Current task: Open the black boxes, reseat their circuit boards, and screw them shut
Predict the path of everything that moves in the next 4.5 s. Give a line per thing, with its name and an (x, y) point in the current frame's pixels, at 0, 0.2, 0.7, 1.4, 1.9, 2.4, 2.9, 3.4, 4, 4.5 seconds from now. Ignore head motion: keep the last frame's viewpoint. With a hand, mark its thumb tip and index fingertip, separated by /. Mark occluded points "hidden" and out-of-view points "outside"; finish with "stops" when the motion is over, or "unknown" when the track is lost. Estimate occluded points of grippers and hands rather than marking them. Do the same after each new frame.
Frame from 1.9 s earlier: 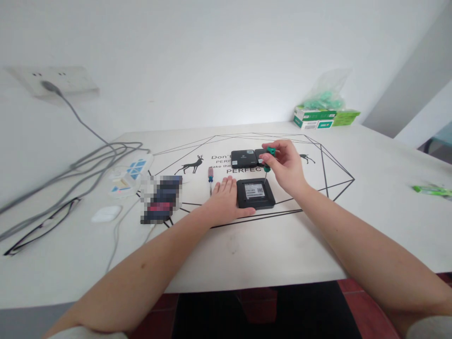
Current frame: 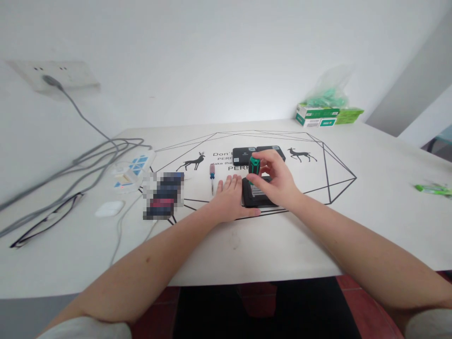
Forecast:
right hand: (249, 176)/(251, 159) (252, 175)/(252, 160) (250, 178)/(263, 163) (254, 174)/(256, 163) (256, 171)/(259, 162) (262, 167)/(257, 161) (256, 171)/(252, 161) (254, 174)/(262, 162) (252, 175)/(255, 160) (261, 167)/(261, 162)

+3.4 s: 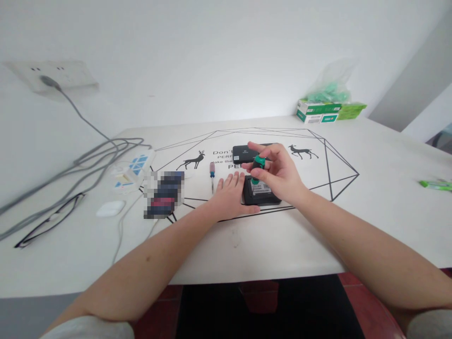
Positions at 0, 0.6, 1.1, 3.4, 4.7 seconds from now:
green-handled screwdriver: (257, 172) (255, 172) (257, 173) (258, 166) (261, 163)
black square box: (261, 191) (262, 190) (263, 190) (263, 192) (272, 199)
left hand: (261, 208)/(243, 173) (262, 209)/(243, 173) (262, 208)/(243, 174) (262, 211)/(252, 178) (266, 223)/(250, 181)
right hand: (253, 172)/(262, 160) (251, 173)/(255, 158) (261, 165)/(261, 160) (258, 165)/(259, 148) (267, 155)/(259, 148)

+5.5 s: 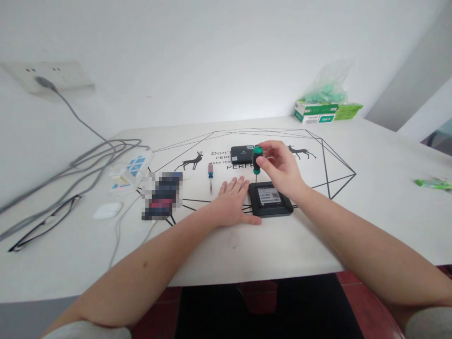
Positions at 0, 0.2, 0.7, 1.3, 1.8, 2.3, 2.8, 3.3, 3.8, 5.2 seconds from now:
green-handled screwdriver: (257, 164) (258, 164) (258, 165) (261, 165) (259, 164) (258, 164) (263, 164) (262, 164) (290, 171) hidden
black square box: (270, 199) (270, 198) (270, 198) (270, 198) (270, 199) (270, 198) (270, 198) (270, 199) (272, 198) (249, 173)
right hand: (259, 159)/(259, 148) (256, 161)/(262, 150) (261, 158)/(260, 150) (256, 162)/(260, 150) (263, 155)/(262, 150) (263, 155)/(256, 151) (257, 159)/(262, 149) (256, 161)/(262, 149) (279, 159)/(279, 158) (254, 189)/(248, 163)

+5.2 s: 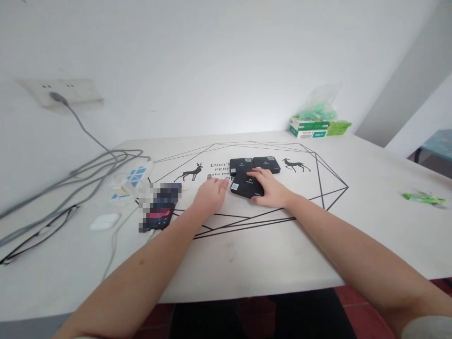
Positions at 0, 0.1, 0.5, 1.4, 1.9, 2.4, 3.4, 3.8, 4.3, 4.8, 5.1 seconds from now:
black square box: (248, 185) (247, 189) (239, 201) (215, 183) (217, 173) stops
black square box: (241, 166) (241, 166) (241, 166) (241, 166) (241, 166) (241, 166) (240, 176) (245, 199) (255, 192) (252, 201) (255, 207)
small pink and blue screwdriver: (210, 180) (203, 181) (202, 182) (197, 185) stops
left hand: (222, 183)/(223, 187) (217, 188)/(220, 188) (210, 186)/(213, 184) (221, 193)/(220, 182) (215, 181)/(222, 173) (216, 178)/(221, 179) (222, 181)/(222, 175) (224, 185)/(226, 173) (251, 211)/(246, 179) (255, 223)/(250, 182) (257, 228)/(254, 191)
right hand: (253, 201)/(246, 175) (253, 206)/(243, 181) (248, 217)/(235, 193) (245, 205)/(242, 193) (243, 202)/(242, 193) (240, 198)/(242, 193) (232, 188)/(236, 164) (234, 220)/(237, 184) (254, 208)/(245, 168) (261, 186)/(260, 174) (268, 189)/(269, 176)

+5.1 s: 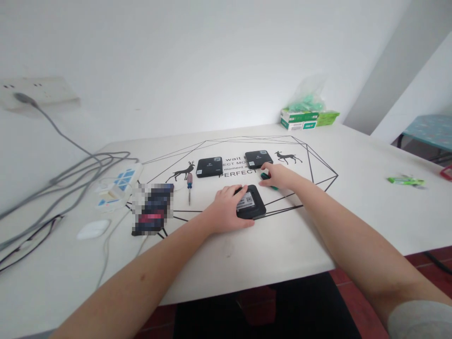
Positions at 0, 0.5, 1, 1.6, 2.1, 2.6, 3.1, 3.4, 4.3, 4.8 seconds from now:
green-handled screwdriver: (267, 177) (264, 162) (261, 166) (258, 170) (259, 169) (258, 170) (260, 170) (258, 170) (263, 167) (258, 169)
right hand: (261, 183)/(262, 171) (260, 156)/(264, 144) (255, 165)/(257, 149) (255, 166)/(254, 156) (263, 161)/(255, 155) (254, 167)/(261, 158) (259, 167)/(259, 155) (265, 164)/(254, 156) (257, 165)/(264, 157) (267, 163)/(254, 154)

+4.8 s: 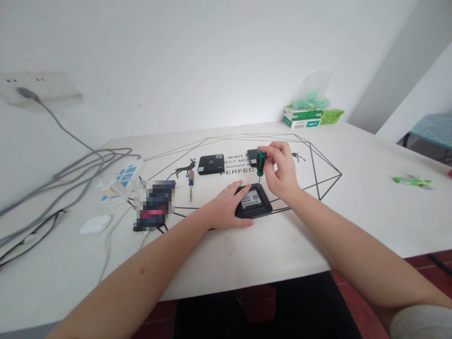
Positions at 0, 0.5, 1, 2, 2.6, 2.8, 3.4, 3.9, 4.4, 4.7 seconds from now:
green-handled screwdriver: (261, 166) (262, 165) (265, 167) (270, 164) (264, 163) (267, 161) (271, 160) (260, 163) stops
left hand: (253, 224)/(250, 185) (247, 229)/(236, 179) (252, 222)/(241, 180) (253, 220)/(235, 182) (253, 220)/(237, 181) (253, 220)/(236, 181) (253, 221)/(236, 181) (241, 189)/(243, 191) (231, 183)/(228, 174) (251, 224)/(241, 183)
right hand: (270, 160)/(257, 151) (254, 165)/(259, 153) (269, 162)/(257, 153) (270, 157)/(268, 150) (256, 161)/(267, 150) (261, 159)/(266, 149) (267, 154)/(275, 144) (262, 156)/(272, 149) (261, 157)/(269, 149) (260, 159)/(267, 149)

